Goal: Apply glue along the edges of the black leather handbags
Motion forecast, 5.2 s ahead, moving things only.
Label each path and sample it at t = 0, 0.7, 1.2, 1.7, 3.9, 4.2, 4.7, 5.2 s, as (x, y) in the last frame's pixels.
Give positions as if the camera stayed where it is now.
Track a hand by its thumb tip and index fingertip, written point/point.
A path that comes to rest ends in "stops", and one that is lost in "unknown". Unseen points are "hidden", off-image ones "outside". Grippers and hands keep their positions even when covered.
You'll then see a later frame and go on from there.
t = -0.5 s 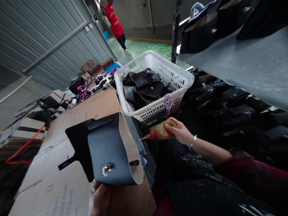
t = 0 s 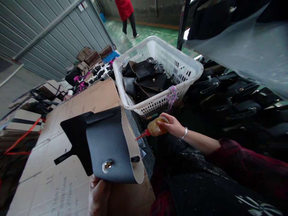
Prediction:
black leather handbag: (108, 146) (109, 145) (112, 145) (111, 144) (100, 130) (99, 132) (98, 134) (98, 134)
glue bottle with red nozzle: (156, 127) (157, 128) (159, 131) (163, 142) (185, 134) (175, 126) (155, 122) (156, 128)
left hand: (109, 179)/(104, 181) (110, 179)/(104, 181) (112, 178)/(107, 179) (111, 179)/(106, 181) (96, 152)/(93, 148) (99, 154)/(107, 144) (99, 157)/(104, 156) (100, 158)/(105, 160)
right hand: (157, 122)/(160, 122) (158, 124)/(162, 123) (160, 126)/(163, 126) (164, 136)/(167, 137) (191, 127)/(187, 125) (180, 121)/(181, 120) (157, 117)/(161, 117) (158, 122)/(162, 122)

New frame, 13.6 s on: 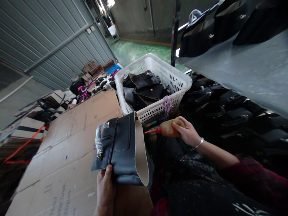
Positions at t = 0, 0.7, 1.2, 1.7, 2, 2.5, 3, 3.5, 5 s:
glue bottle with red nozzle: (169, 128) (165, 132) (167, 134) (164, 127) (163, 129) (169, 144) (167, 136) (172, 147) (175, 137)
right hand: (172, 124)/(175, 124) (166, 127)/(169, 127) (168, 129)/(172, 130) (166, 122)/(169, 123) (165, 124)/(168, 125) (169, 138)/(173, 139) (170, 132)/(173, 132) (173, 141)/(176, 141) (177, 132)/(179, 133)

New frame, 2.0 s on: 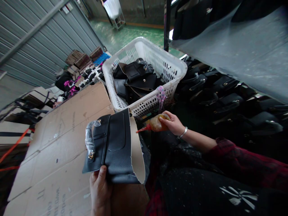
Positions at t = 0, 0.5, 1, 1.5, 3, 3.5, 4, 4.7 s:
black leather handbag: (115, 148) (114, 147) (115, 146) (115, 146) (113, 147) (100, 143) stops
glue bottle with red nozzle: (157, 124) (163, 139) (162, 130) (167, 141) (169, 131) (165, 130) (153, 125) (153, 123)
left hand: (103, 164)/(102, 164) (104, 164)/(101, 165) (105, 164)/(103, 161) (106, 164)/(103, 163) (95, 158)/(96, 154) (95, 172)/(91, 161) unknown
right hand: (159, 118)/(162, 119) (164, 132)/(167, 133) (164, 126)/(168, 125) (168, 136)/(171, 135) (172, 126)/(173, 126) (168, 125)/(171, 125) (153, 120)/(157, 120) (153, 119)/(157, 118)

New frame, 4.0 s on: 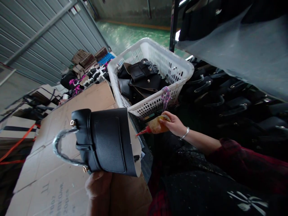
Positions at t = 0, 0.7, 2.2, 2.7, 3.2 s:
black leather handbag: (105, 141) (106, 141) (109, 139) (112, 141) (108, 147)
glue bottle with red nozzle: (158, 125) (157, 123) (164, 138) (173, 137) (147, 172)
right hand: (159, 120)/(162, 120) (158, 119)/(162, 118) (163, 131)/(164, 131) (169, 131)/(163, 131) (148, 162)/(138, 144)

